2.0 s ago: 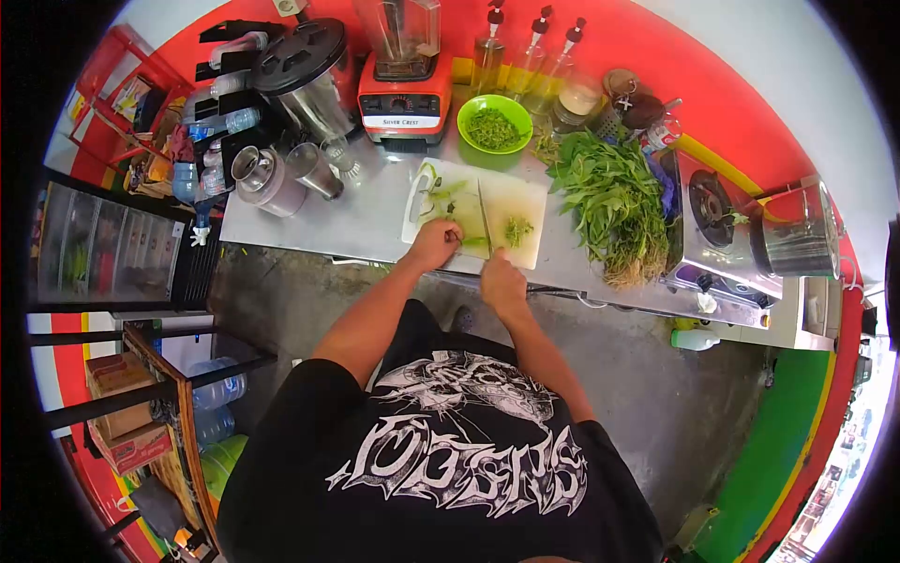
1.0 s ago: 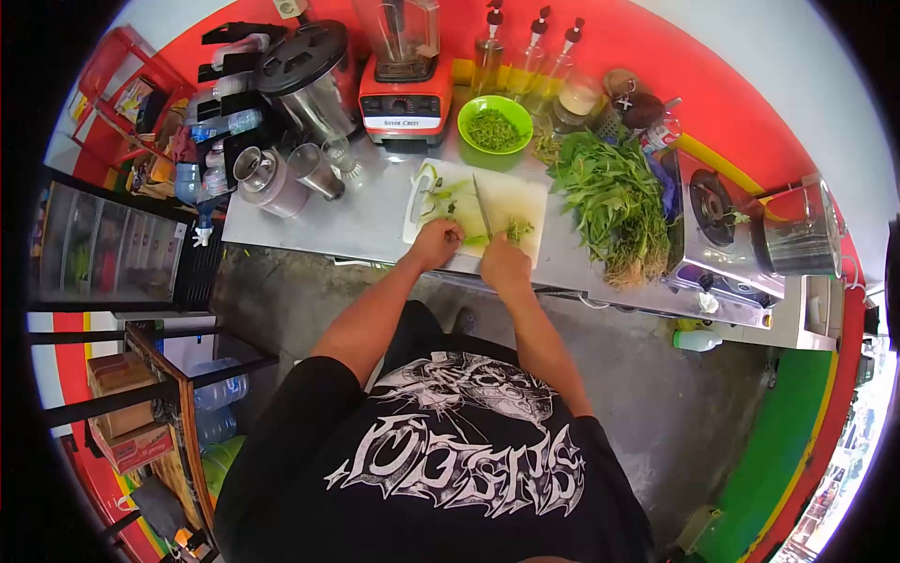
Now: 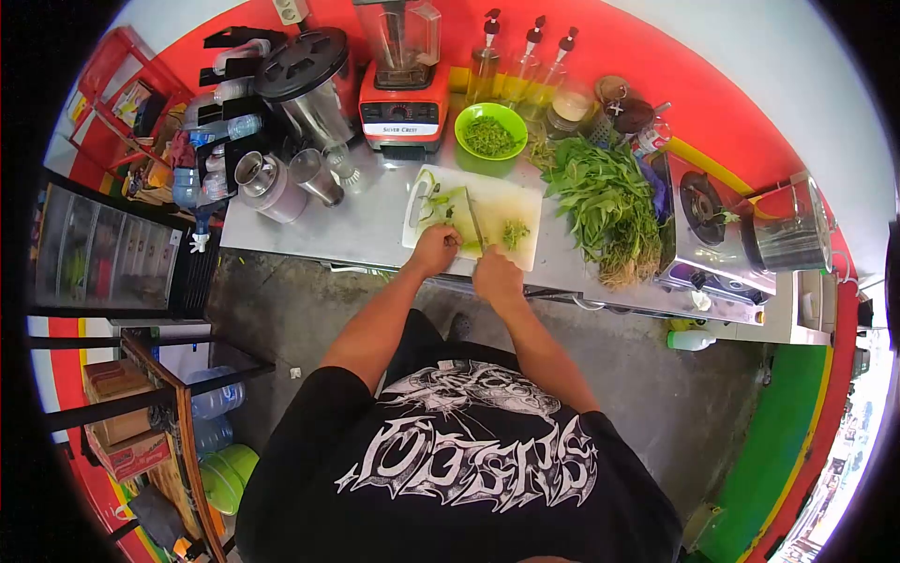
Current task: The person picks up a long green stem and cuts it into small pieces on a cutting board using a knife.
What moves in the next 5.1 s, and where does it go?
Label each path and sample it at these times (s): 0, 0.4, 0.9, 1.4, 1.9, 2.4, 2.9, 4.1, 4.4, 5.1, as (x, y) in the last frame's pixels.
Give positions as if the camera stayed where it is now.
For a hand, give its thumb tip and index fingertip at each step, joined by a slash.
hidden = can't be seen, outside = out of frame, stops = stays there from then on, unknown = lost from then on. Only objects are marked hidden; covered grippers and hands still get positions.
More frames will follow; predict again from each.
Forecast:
right hand: (485, 262)/(493, 254) (484, 255)/(494, 246) (480, 257)/(488, 248) (478, 261)/(488, 252) (474, 281)/(486, 265) (468, 280)/(482, 269) (470, 269)/(479, 261) (467, 266)/(476, 261) (466, 269)/(476, 260) (467, 261)/(477, 256)

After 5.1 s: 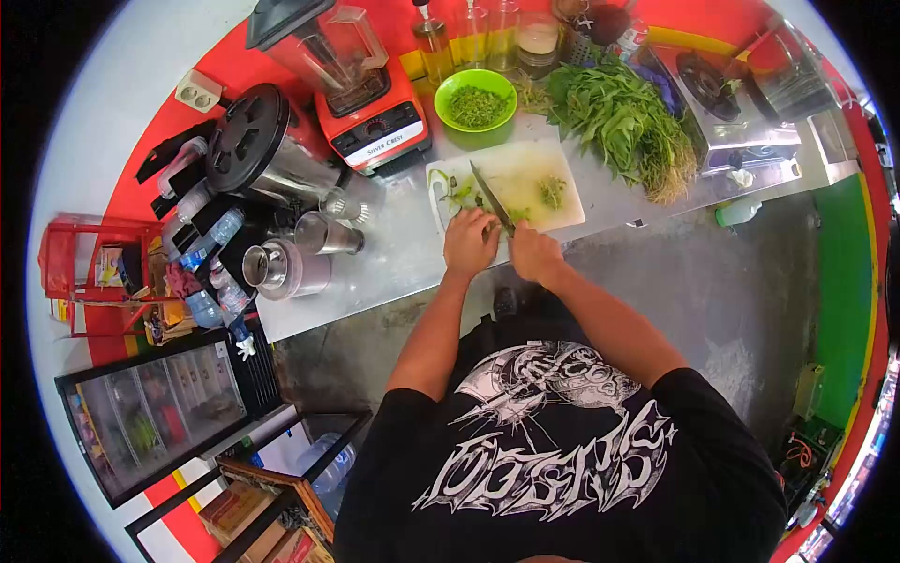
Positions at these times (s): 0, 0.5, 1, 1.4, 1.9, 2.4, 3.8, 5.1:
kitchen knife: (494, 201) (494, 205) (494, 206) (507, 201) (497, 210) (538, 195) (564, 193) (522, 197)
green stem with dark leaf: hidden hidden hidden (467, 200) (467, 200) (463, 206) (525, 199) (517, 210)
left hand: (499, 224)/(494, 218) (497, 224)/(491, 220) (495, 225)/(491, 220) (493, 221)/(490, 217) (460, 210)/(457, 201) (455, 207)/(450, 204) (504, 207)/(504, 202) (505, 219)/(504, 212)
right hand: (520, 241)/(527, 231) (515, 249)/(524, 238) (517, 255)/(524, 242) (528, 244)/(536, 237) (511, 247)/(524, 240) (549, 233)/(563, 229) (584, 224)/(596, 229) (542, 232)/(552, 225)

